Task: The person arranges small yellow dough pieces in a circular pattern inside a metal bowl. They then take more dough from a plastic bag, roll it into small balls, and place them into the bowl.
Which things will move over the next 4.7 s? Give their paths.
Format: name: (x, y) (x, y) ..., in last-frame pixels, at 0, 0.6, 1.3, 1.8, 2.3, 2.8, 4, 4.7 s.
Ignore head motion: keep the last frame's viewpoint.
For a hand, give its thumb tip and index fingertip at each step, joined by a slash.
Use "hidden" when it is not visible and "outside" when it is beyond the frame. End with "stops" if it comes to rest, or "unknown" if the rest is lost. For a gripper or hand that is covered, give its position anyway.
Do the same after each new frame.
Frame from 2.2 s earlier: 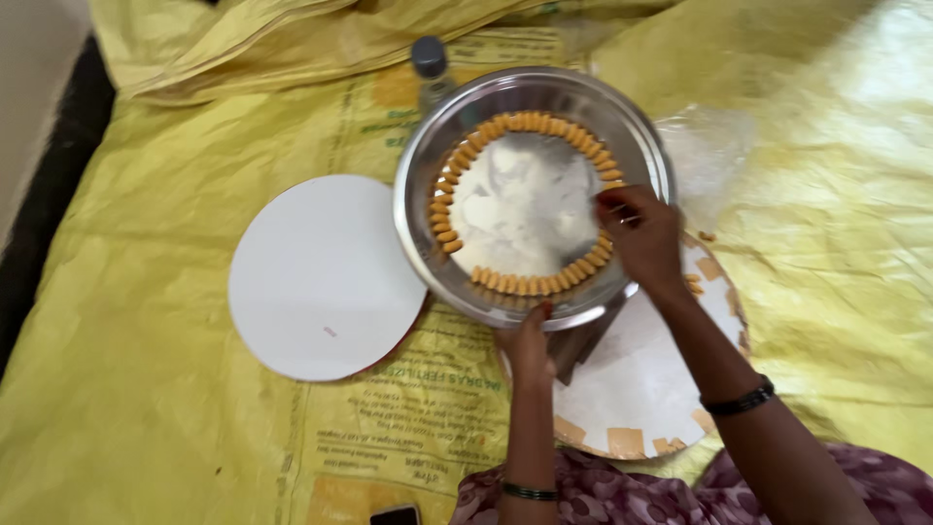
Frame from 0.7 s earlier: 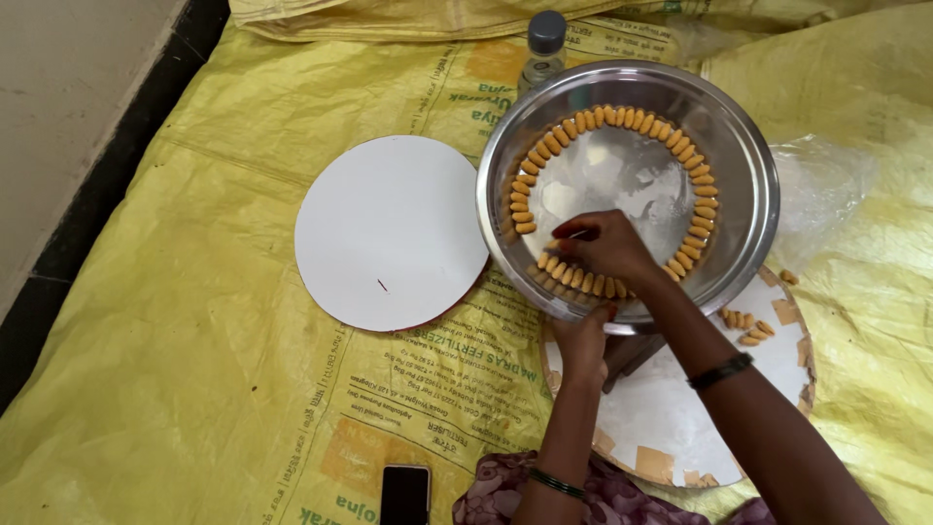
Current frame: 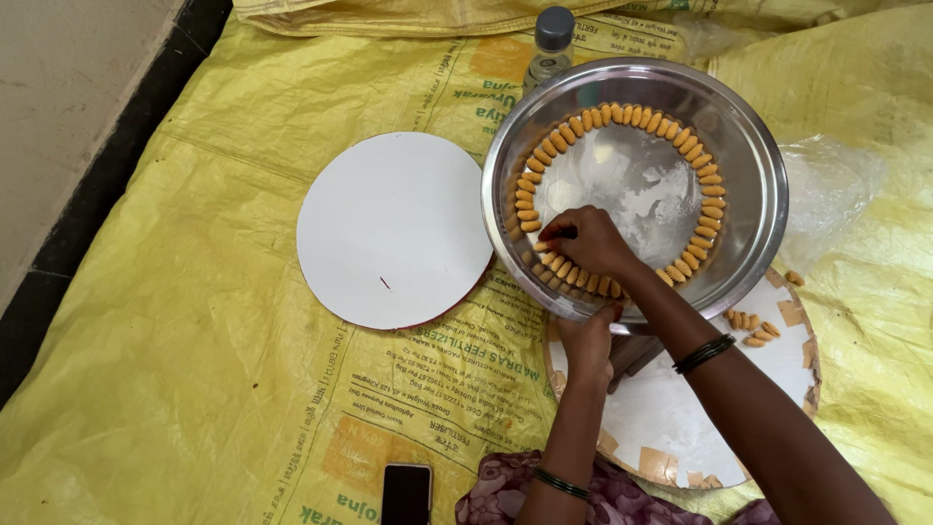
wide steel bowl: (636, 195) (636, 196) (635, 195) (612, 195) (616, 193) (614, 185) (634, 190) (636, 190)
small yellow dough piece: (754, 322) (754, 322) (754, 322) (754, 322) (762, 319) (801, 255) (535, 233) (538, 234)
left hand: (619, 308)/(599, 285) (618, 310)/(595, 284) (618, 309)/(590, 284) (609, 308)/(570, 283) (612, 306)/(567, 282) (611, 299)/(577, 277) (615, 305)/(592, 280) (616, 302)/(592, 279)
right hand: (549, 246)/(545, 238) (552, 251)/(546, 242) (568, 237)/(560, 227) (803, 270)/(801, 254) (752, 323)/(758, 307) (803, 263)/(801, 245) (541, 235)/(539, 228) (544, 236)/(546, 229)

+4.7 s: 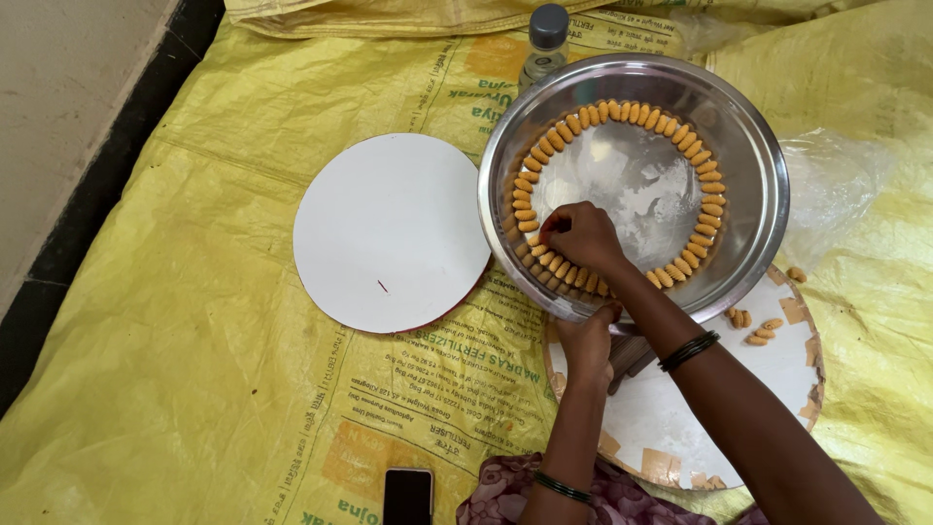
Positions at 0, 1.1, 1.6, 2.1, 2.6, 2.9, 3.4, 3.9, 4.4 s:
wide steel bowl: (634, 194) (631, 193) (632, 193) (623, 193) (605, 194) (609, 194) (622, 194) stops
small yellow dough piece: (746, 318) (746, 318) (746, 318) (750, 317) (753, 316) (754, 315) (798, 299) (631, 262) (605, 263)
left hand: (616, 308)/(592, 284) (611, 310)/(594, 283) (613, 308)/(587, 281) (614, 306)/(571, 288) (597, 308)/(570, 291) (601, 309)/(569, 292) (609, 309)/(569, 289) (610, 308)/(558, 289) (610, 307)/(561, 286)
right hand: (542, 241)/(545, 234) (550, 243)/(550, 233) (541, 253)/(548, 242) (728, 250)/(725, 237) (760, 319)/(754, 303) (748, 315)/(746, 305) (806, 309)/(802, 284) (637, 262)/(631, 248) (607, 262)/(599, 254)

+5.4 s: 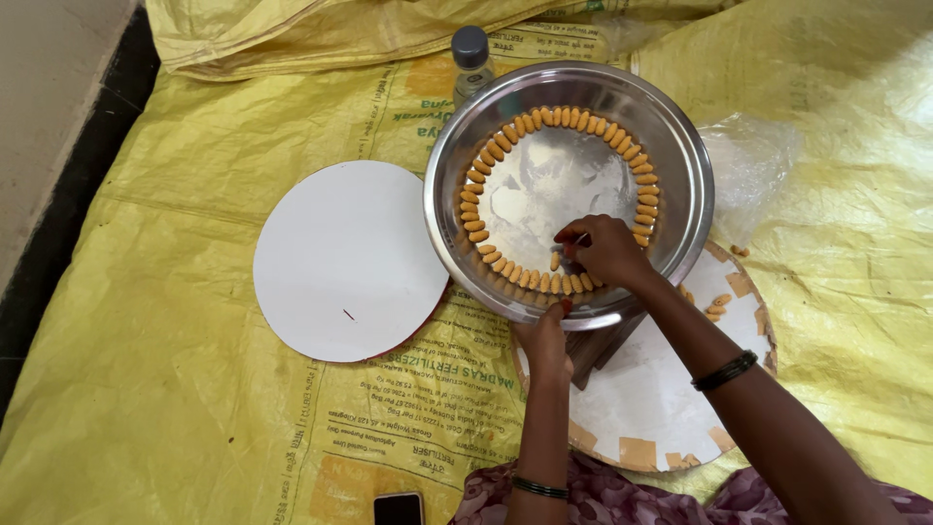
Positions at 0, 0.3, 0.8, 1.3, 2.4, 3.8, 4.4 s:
small yellow dough piece: hidden hidden (681, 290) (729, 241) (564, 261) stops
right hand: (563, 252)/(557, 239) (663, 226)/(659, 211) (679, 294)/(683, 288) (734, 255)/(734, 231) (569, 260)/(562, 252) (674, 218)/(668, 204) (685, 299)/(690, 293)

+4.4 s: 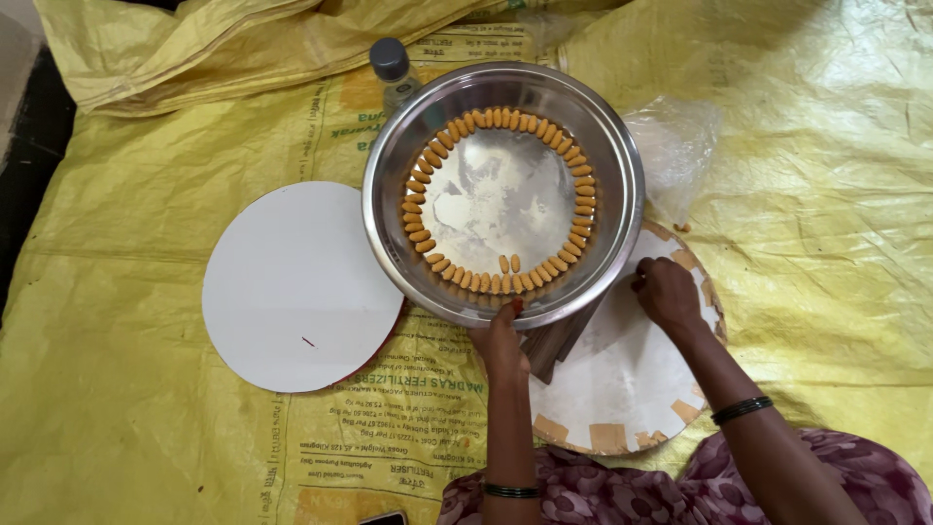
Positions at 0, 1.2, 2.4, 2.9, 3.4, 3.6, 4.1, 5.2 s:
small yellow dough piece: (639, 280) (522, 260) stops
small yellow dough piece: (662, 278) (662, 278) (662, 278) (668, 279) (572, 223) (536, 246) (532, 256) (531, 259)
right hand: (636, 281)/(640, 274) (525, 259)/(520, 252) (664, 243)/(657, 234) (659, 272)/(671, 262) (579, 229)/(572, 218) (538, 249)/(535, 237) (536, 254)/(529, 247) (664, 240)/(662, 233)

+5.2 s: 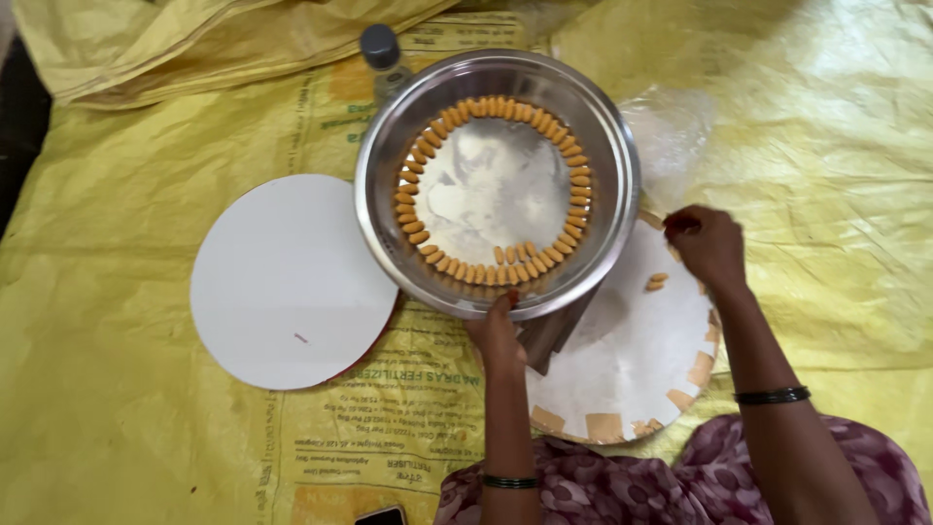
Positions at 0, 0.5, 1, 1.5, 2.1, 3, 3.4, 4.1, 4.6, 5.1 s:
small yellow dough piece: (657, 277) (663, 280) (639, 210) (545, 238) stops
small yellow dough piece: (655, 286) (655, 286) (655, 286) (655, 286) (655, 286) (655, 286) (658, 285) (567, 226) (545, 235) (544, 236)
right hand: (668, 230)/(666, 222) (657, 276)/(665, 271) (652, 217)/(648, 202) (549, 236)/(541, 233) (545, 239)/(539, 233) (646, 214)/(645, 202) (660, 291)/(658, 282) (562, 230)/(561, 216) (553, 234)/(548, 229) (561, 236)/(547, 231)

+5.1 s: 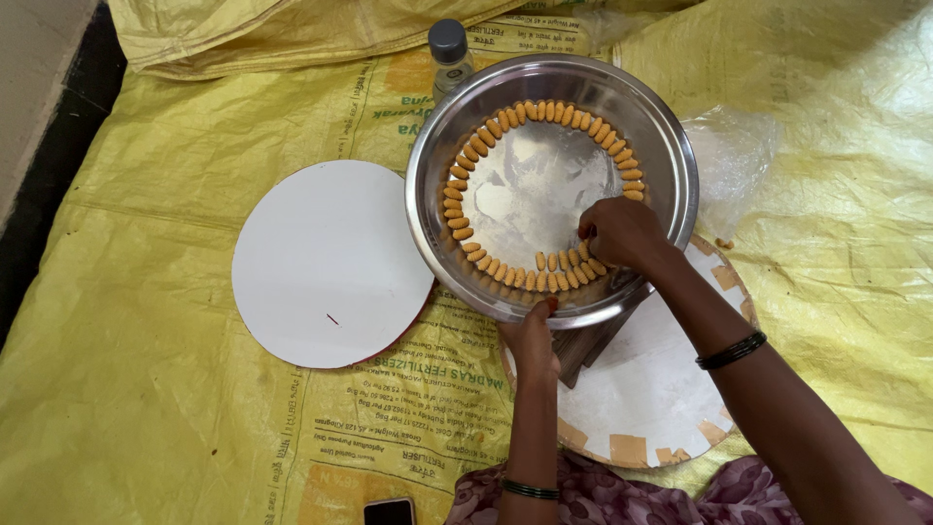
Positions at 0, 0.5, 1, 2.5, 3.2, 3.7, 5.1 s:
wide steel bowl: (551, 191) (552, 191) (553, 192) (551, 191) (478, 181) (345, 228) (338, 270)
small yellow dough piece: (589, 244) (591, 245) (589, 247) (534, 297) stops
left hand: (554, 303)/(509, 291) (555, 303)/(510, 290) (554, 303)/(511, 289) (527, 295)/(507, 285) (475, 314)/(441, 307) (390, 329)/(375, 333) (491, 323)/(437, 339)
right hand: (600, 246)/(586, 240) (594, 248)/(586, 242) (592, 248)/(581, 245) (657, 297)/(659, 285) (563, 327)/(571, 303) (558, 327)/(564, 303) (558, 320)/(565, 295)

